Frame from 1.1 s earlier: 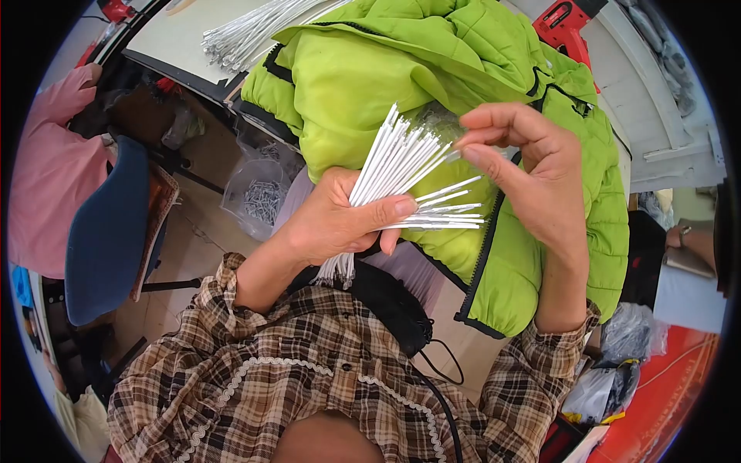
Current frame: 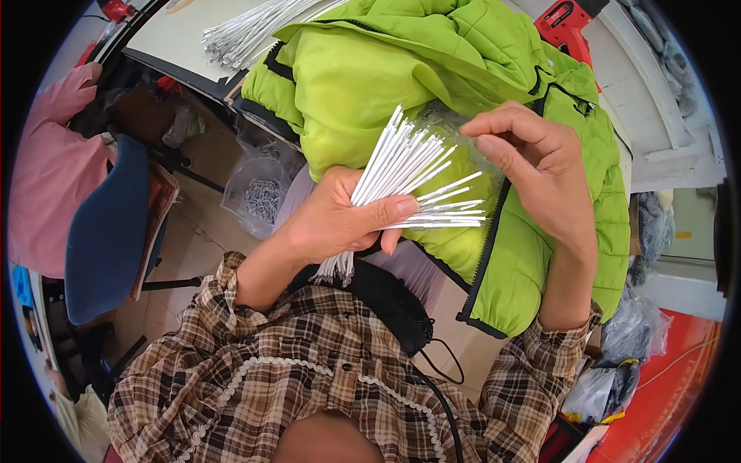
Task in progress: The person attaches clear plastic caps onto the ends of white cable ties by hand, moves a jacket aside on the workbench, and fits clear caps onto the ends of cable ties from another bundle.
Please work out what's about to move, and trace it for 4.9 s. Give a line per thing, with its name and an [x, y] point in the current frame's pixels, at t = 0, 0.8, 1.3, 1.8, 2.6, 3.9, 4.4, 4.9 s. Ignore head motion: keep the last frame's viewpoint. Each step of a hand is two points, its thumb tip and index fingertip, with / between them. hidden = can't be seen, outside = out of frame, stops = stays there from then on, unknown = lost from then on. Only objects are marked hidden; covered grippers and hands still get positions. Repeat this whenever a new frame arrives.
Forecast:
left hand: [409, 204]/[410, 216] [410, 206]/[412, 216] [415, 205]/[416, 212] [411, 207]/[416, 201] [408, 202]/[413, 192] [396, 201]/[406, 205] stops
right hand: [484, 148]/[472, 137] [484, 152]/[471, 148] [460, 200]/[451, 195] [483, 151]/[479, 145] [482, 146]/[478, 140] [459, 183]/[453, 178] [485, 132]/[486, 133] [482, 155]/[475, 146]

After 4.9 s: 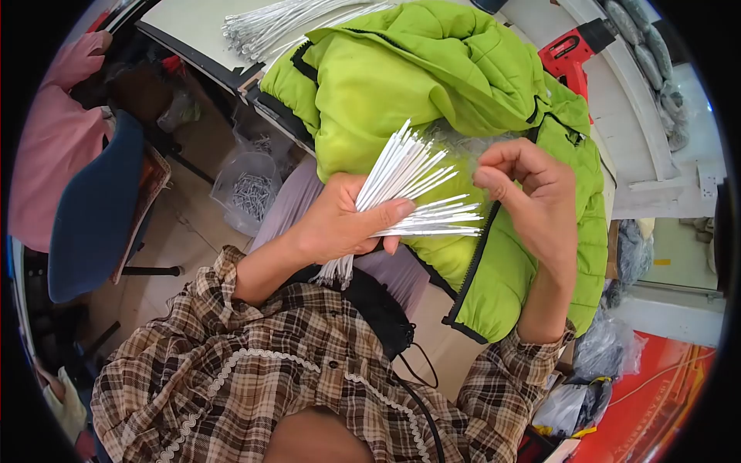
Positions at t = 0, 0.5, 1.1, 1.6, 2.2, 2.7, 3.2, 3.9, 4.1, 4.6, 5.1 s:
bundle of white cable ties: [391, 194] [391, 197] [392, 199] [390, 199] [392, 199] [394, 199] [392, 197] [398, 200] [398, 202] [390, 200] [401, 172]
left hand: [405, 209]/[406, 217] [407, 211]/[408, 219] [407, 215]/[407, 224] [403, 214]/[405, 222] [404, 217]/[406, 224] [408, 216]/[410, 222] [407, 214]/[406, 226] [404, 219]/[406, 226] [407, 218]/[408, 225] [407, 214]/[408, 221] [424, 181]/[426, 193]
right hand: [482, 176]/[476, 167] [468, 187]/[465, 185] [480, 155]/[481, 149] [468, 178]/[465, 176] [462, 164]/[461, 151] [456, 161]/[450, 150] [485, 187]/[472, 171] [472, 201]/[454, 188] [459, 217]/[443, 207] [454, 225]/[438, 217] unknown

